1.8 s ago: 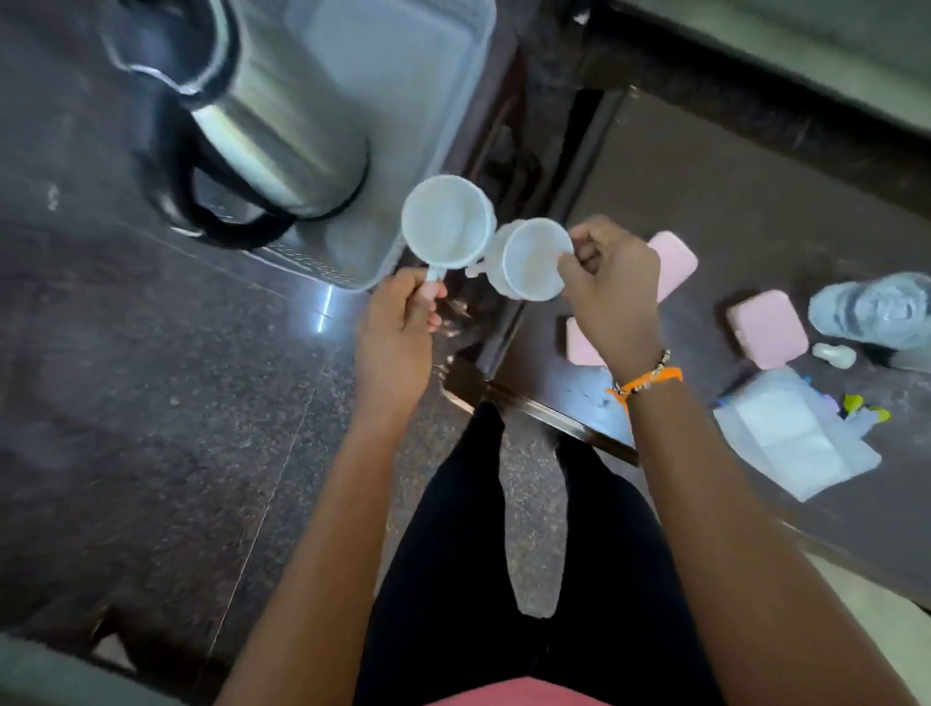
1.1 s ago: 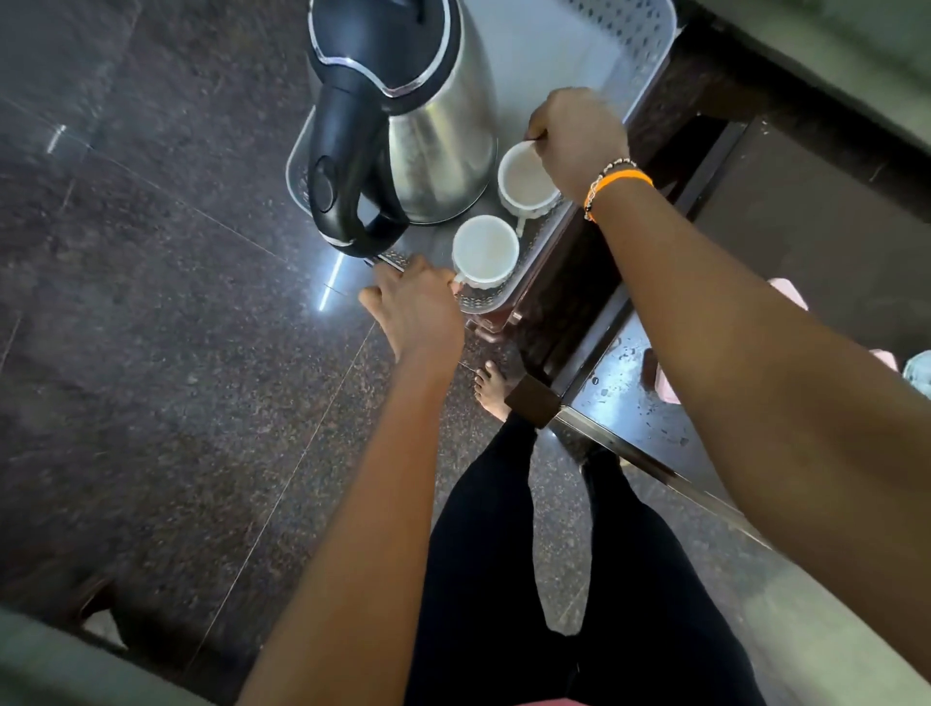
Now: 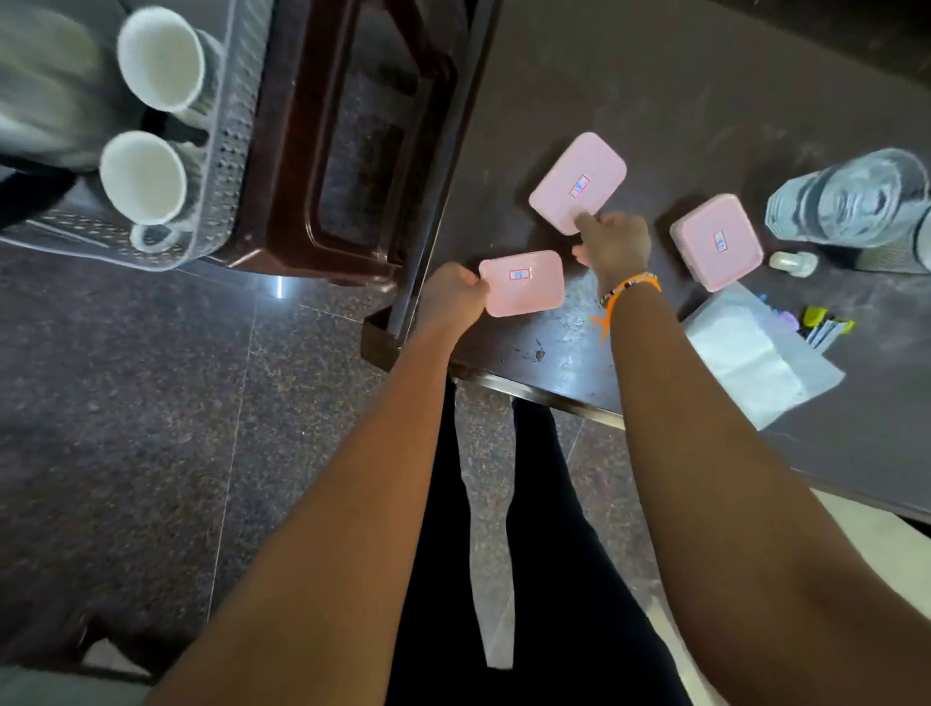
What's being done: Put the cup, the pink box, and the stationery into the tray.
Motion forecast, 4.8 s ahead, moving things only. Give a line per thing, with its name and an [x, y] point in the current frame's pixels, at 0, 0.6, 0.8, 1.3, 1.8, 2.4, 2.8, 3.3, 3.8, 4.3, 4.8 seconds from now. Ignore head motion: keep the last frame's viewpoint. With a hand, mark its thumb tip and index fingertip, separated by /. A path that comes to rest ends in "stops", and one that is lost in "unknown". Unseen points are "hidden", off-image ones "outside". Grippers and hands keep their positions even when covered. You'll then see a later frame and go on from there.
pink box: [522, 282] [329, 144] outside outside hidden hidden hidden hidden hidden hidden hidden
pink box: [577, 182] [472, 92] outside outside outside stops
pink box: [717, 242] [717, 242] [717, 242] [717, 242] [717, 242] [717, 242] [726, 242] [683, 233] [697, 207] [719, 250] [507, 191]
small white bottle: [793, 263] [793, 263] [793, 263] [793, 263] [793, 263] [793, 263] [793, 263] [793, 263] [793, 263] [811, 256] [635, 256]
white tissue paper: [756, 357] [756, 357] [756, 357] [756, 357] [756, 357] [756, 357] [756, 357] [735, 361] [671, 301] stops
left hand: [479, 284]/[475, 286] [299, 203]/[292, 208] [124, 19]/[98, 23] outside outside [566, 236]/[586, 238] [756, 288]/[734, 284] [689, 274]/[687, 260] [694, 253]/[711, 243] [704, 282]/[725, 282] [481, 249]/[483, 232]
right hand: [577, 221]/[585, 242] [487, 148]/[478, 139] [315, 31]/[315, 23] outside outside [659, 277]/[642, 264] [811, 354]/[797, 332] [778, 328]/[763, 321] [767, 304]/[755, 280] [813, 307]/[794, 265] [633, 242]/[623, 222]

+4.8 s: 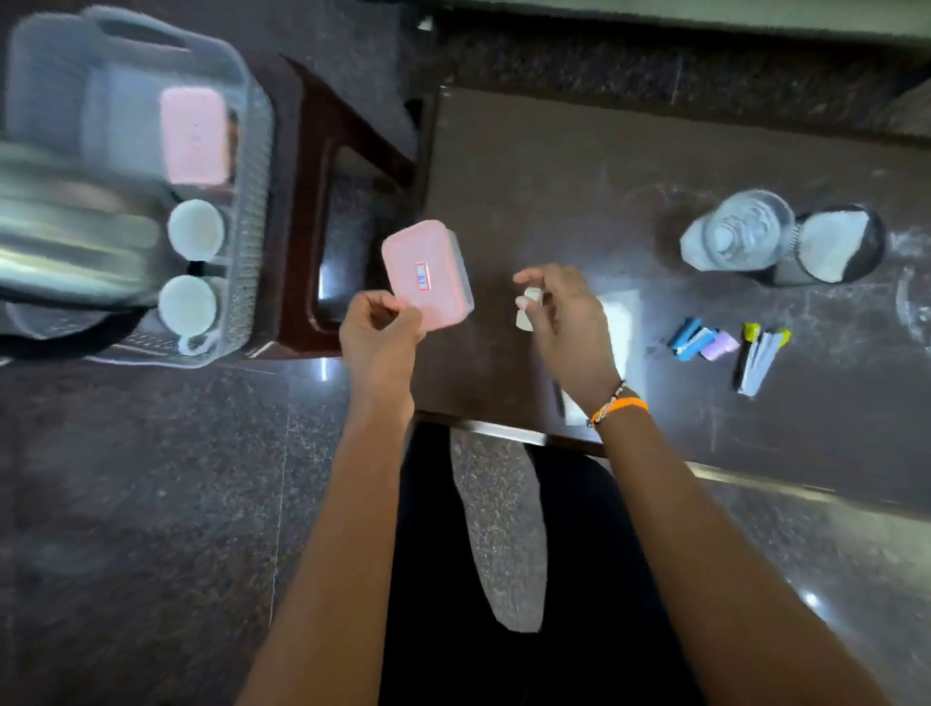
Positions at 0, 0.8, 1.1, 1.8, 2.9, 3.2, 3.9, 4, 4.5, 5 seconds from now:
pink box: [428, 275] [113, 78] [175, 136] [150, 140] stops
small white bottle: [528, 307] [232, 95] [231, 69] [217, 95] stops
blue stapler: [691, 339] [691, 339] [691, 339] [691, 339] [698, 346] [692, 325] [402, 259] [312, 238] [70, 59] [105, 104]
small purple eraser-like item: [719, 345] [719, 345] [719, 345] [719, 345] [705, 358] [703, 374] [512, 290] [443, 267] [235, 112] [231, 59]
left hand: [411, 319]/[402, 308] [63, 90]/[69, 71] [105, 116]/[110, 103] [242, 180]/[268, 166] [678, 351]/[711, 331] [684, 350]/[701, 333] [400, 298]/[425, 287] [316, 278]/[343, 260] [106, 72]/[113, 84] [125, 104]/[138, 123]
right hand: [528, 297]/[518, 283] [191, 96]/[179, 79] [212, 65]/[192, 51] [353, 173]/[331, 165] [724, 375]/[712, 342] [712, 382]/[704, 362] [493, 305]/[492, 277] [414, 283]/[412, 253] [186, 129]/[167, 88] [146, 39]/[173, 41]

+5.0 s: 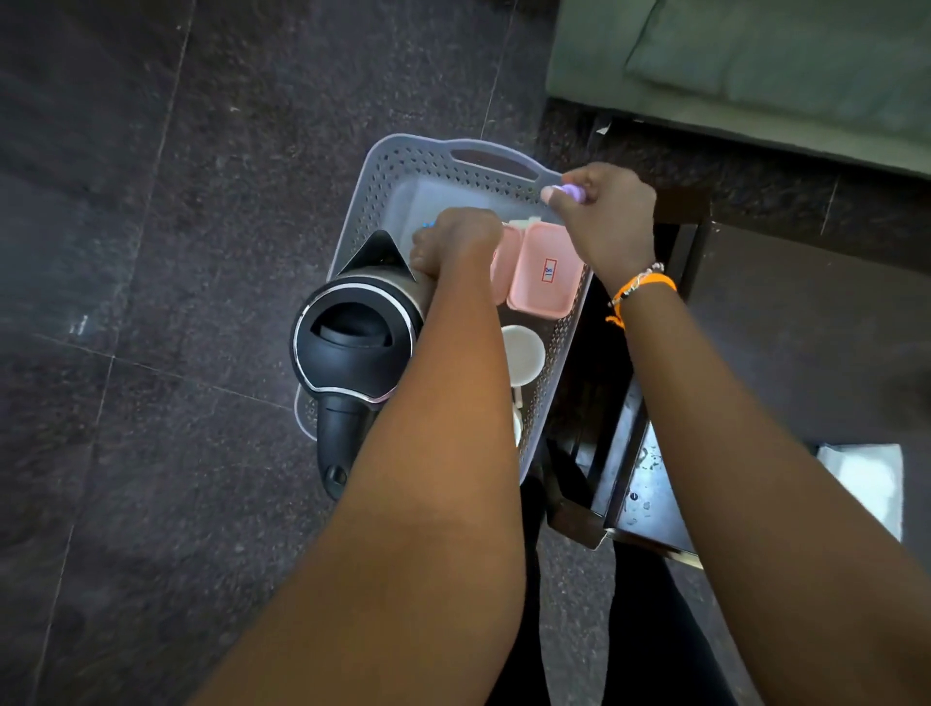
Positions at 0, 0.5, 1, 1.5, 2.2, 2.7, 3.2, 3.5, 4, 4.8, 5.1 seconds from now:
white tissue paper: [868, 485] [868, 485] [868, 485] [868, 485] [868, 485] [868, 485] [868, 485] [868, 485] [868, 485] [868, 485] [844, 512]
blue stapler: [449, 224] [444, 252] stops
small purple eraser-like item: [570, 192] [496, 204] stops
bunch of pens with yellow-green caps: outside outside outside outside outside [716, 331] [477, 194] [423, 202] stops
left hand: [473, 227]/[454, 236] [524, 230]/[528, 207] [806, 443]/[822, 438] outside [905, 494]/[910, 487] [634, 397]/[625, 360] [533, 361]/[522, 316] [519, 361]/[511, 316] [562, 371]/[569, 337] [856, 551]/[821, 522] [841, 546]/[819, 523]
right hand: [549, 186]/[557, 184] [609, 206]/[589, 202] [914, 459]/[892, 442] outside outside [753, 382]/[735, 359] [511, 210]/[473, 211] [456, 208]/[437, 212] [638, 289]/[595, 277] [893, 543]/[888, 517] [856, 526]/[855, 515]

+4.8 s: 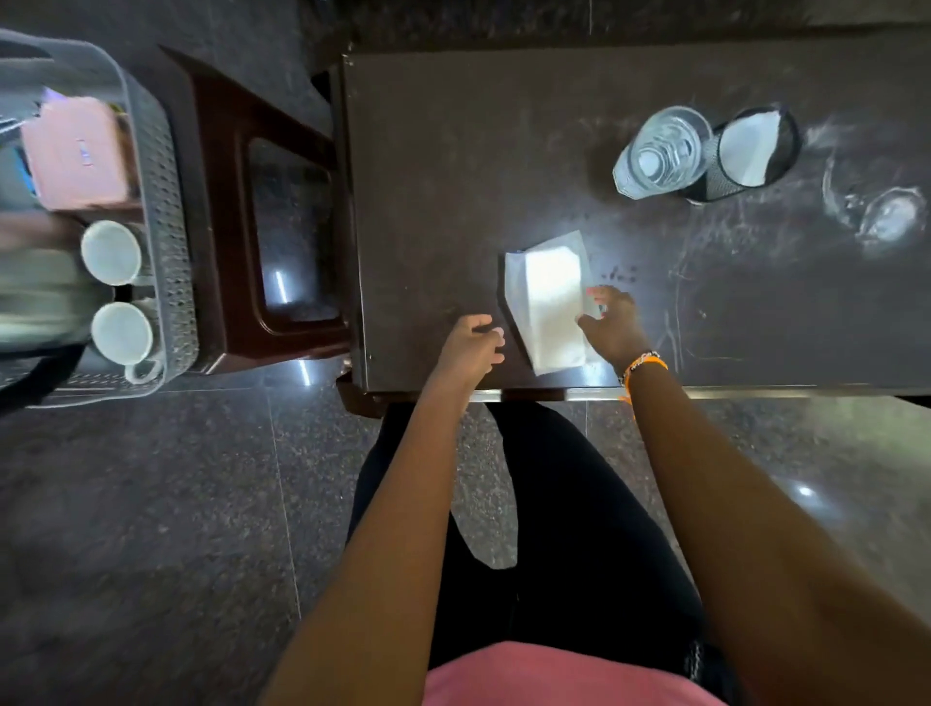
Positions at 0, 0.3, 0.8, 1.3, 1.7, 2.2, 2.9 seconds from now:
white tissue paper: [551, 303] [531, 307] [468, 325] [257, 277] outside outside outside
left hand: [500, 334]/[492, 321] [496, 335]/[495, 323] [418, 298]/[422, 291] [201, 294]/[202, 286] [73, 271]/[58, 250] [81, 260]/[61, 237] [286, 280]/[299, 259]
right hand: [580, 320]/[585, 300] [558, 317]/[563, 308] [487, 302]/[480, 297] [344, 282]/[353, 242] [109, 122]/[115, 95] [48, 122]/[32, 103] [366, 231]/[349, 223]

